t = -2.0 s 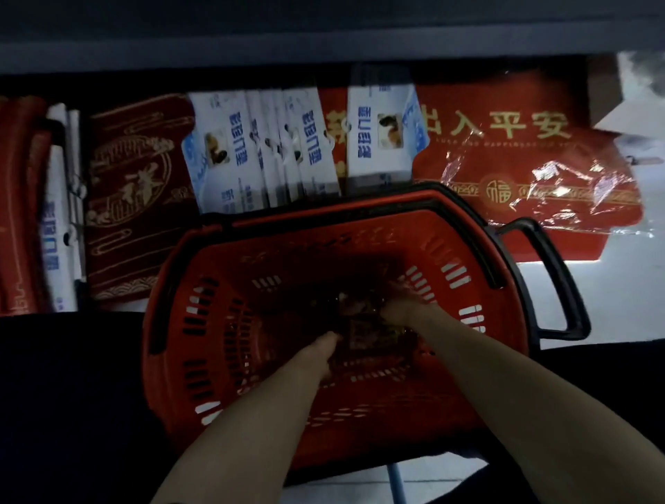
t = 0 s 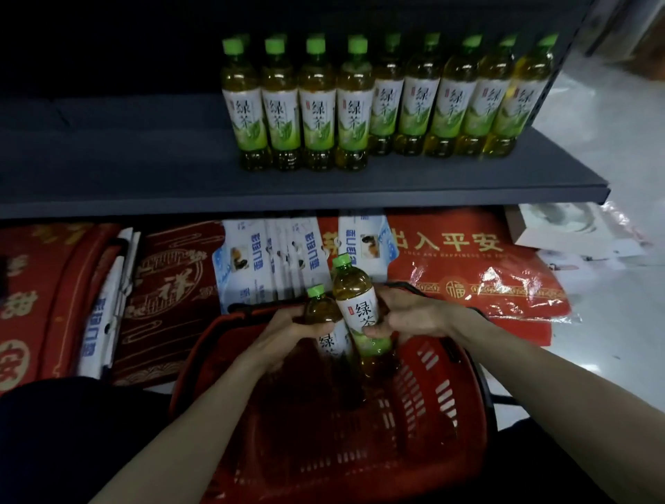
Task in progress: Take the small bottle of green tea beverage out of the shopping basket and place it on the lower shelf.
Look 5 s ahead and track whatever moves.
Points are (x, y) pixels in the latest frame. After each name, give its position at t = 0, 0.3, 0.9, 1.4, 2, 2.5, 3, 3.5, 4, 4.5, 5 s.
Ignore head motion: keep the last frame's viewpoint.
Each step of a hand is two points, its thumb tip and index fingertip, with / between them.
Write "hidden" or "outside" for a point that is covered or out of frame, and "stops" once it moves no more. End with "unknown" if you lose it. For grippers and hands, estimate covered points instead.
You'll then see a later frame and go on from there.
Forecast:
small green tea bottle: (332, 341) (334, 278) (374, 152) (401, 113) (402, 117) (394, 118) (390, 112) stops
small green tea bottle: (361, 315) (371, 255) (412, 148) (439, 124) (439, 122) (432, 119) (426, 115) (426, 111) stops
left hand: (337, 331)/(336, 313) (336, 264)/(336, 242) (380, 135)/(380, 105) (411, 100)/(398, 61) (413, 145)/(386, 110) (398, 160)/(375, 153) (397, 148)/(374, 142) (399, 148)/(374, 143) (416, 152)/(417, 141) (505, 116)/(498, 111) (494, 122)/(483, 117)
right hand: (373, 336)/(363, 297) (372, 274)/(363, 239) (407, 169)/(419, 138) (431, 145)/(447, 113) (419, 164)/(446, 135) (419, 161)/(439, 144) (417, 160)/(434, 143) (416, 153)/(433, 140) (459, 147)/(466, 138) (487, 137)/(499, 116) (482, 136)/(494, 120)

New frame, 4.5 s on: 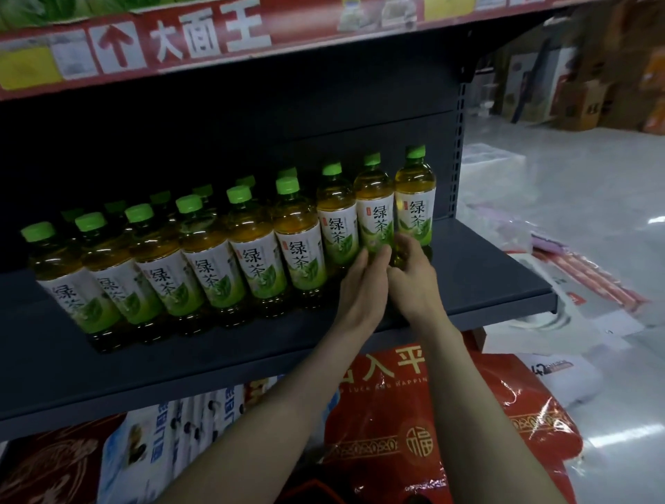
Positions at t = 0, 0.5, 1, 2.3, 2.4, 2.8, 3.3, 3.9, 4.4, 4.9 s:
small green tea bottle: (375, 211) (374, 210) (379, 219) (344, 234) stops
small green tea bottle: (416, 206) (416, 206) (416, 206) (416, 206) (416, 206) (416, 206) (418, 204) (414, 208) (390, 224) (388, 226)
left hand: (388, 244)/(386, 232) (385, 245)/(378, 236) (383, 254)/(388, 244) (356, 285)/(351, 261) (354, 284)/(348, 259) (358, 286)/(352, 259) (424, 239)/(401, 235) (421, 247)/(427, 246) (408, 269)/(412, 267) (365, 299)/(350, 266)
right hand: (383, 262)/(394, 233) (379, 259)/(393, 235) (390, 260)/(404, 244) (361, 289)/(358, 256) (361, 290)/(359, 256) (364, 289)/(359, 259) (414, 254)/(429, 232) (411, 256)/(423, 231) (401, 264)/(413, 250) (385, 274)/(404, 243)

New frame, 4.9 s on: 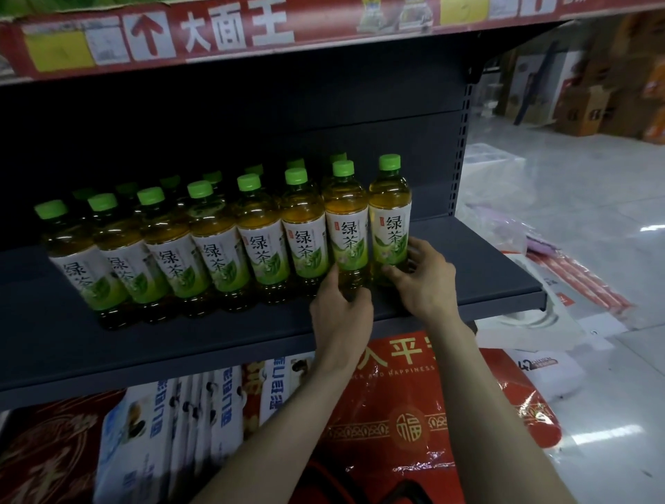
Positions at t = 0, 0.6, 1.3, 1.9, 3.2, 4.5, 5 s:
small green tea bottle: (263, 241) (263, 241) (262, 247) (263, 246) (245, 245) stops
left hand: (365, 289)/(351, 257) (308, 297)/(298, 264) (285, 311)/(258, 264) (290, 315)/(254, 272) (193, 315)/(174, 273) (113, 311)/(99, 276) (113, 310)/(102, 282)
right hand: (384, 267)/(404, 237) (379, 256)/(391, 246) (297, 290)/(316, 270) (308, 286)/(322, 268) (220, 300)/(243, 292) (124, 308)/(155, 296) (131, 305)/(164, 308)

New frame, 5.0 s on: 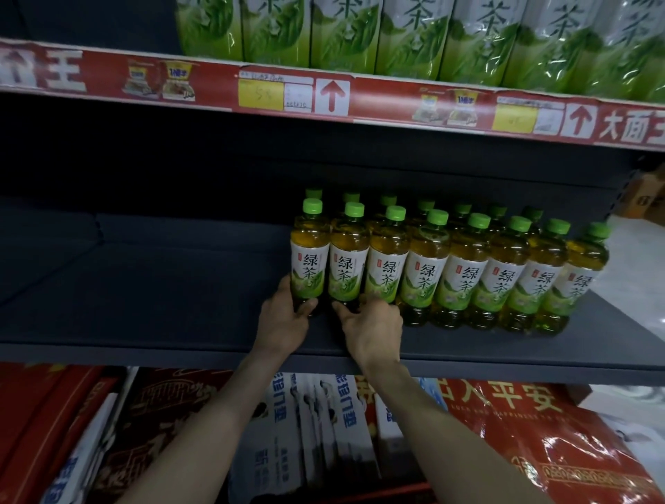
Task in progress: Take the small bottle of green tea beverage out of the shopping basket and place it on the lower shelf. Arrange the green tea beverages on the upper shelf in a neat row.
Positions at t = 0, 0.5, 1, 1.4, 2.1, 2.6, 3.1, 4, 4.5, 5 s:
left hand: (313, 300)/(300, 272) (318, 300)/(308, 278) (252, 17)/outside (224, 9)/outside (248, 37)/(186, 1) (276, 17)/outside (401, 42)/outside (396, 56)/outside (466, 55)/outside (549, 81)/(601, 20)
right hand: (336, 300)/(354, 308) (339, 313)/(349, 310) (373, 128)/(360, 133) (330, 37)/outside (293, 27)/outside (356, 10)/outside (459, 29)/(497, 28) (443, 37)/(469, 50) (628, 21)/outside (631, 56)/(644, 50)

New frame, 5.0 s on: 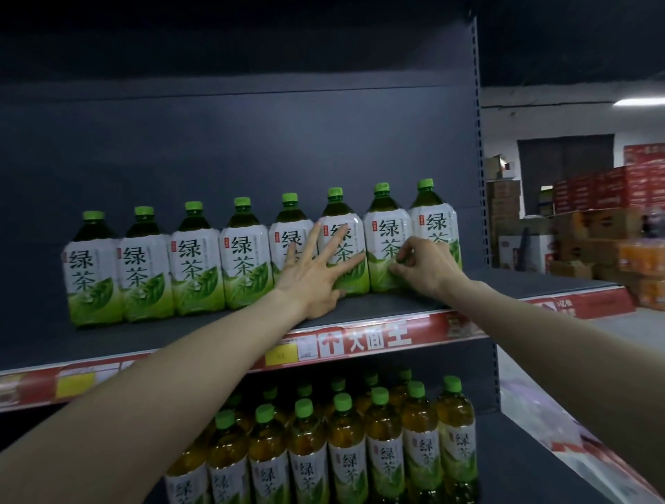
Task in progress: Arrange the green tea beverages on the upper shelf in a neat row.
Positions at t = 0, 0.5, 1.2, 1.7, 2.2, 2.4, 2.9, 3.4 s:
left hand: (346, 289)/(363, 249) (348, 289)/(362, 249) (345, 292)/(361, 259) (346, 292)/(361, 260) (342, 295)/(359, 252) (262, 245)/(226, 190) (150, 291)/(58, 271) (149, 270)/(67, 253)
right hand: (391, 265)/(400, 259) (388, 269)/(397, 257) (419, 260)/(458, 245) (415, 264)/(453, 251) (413, 268)/(452, 251) (398, 255)/(455, 224) (390, 258)/(456, 236) (388, 253)/(443, 245)

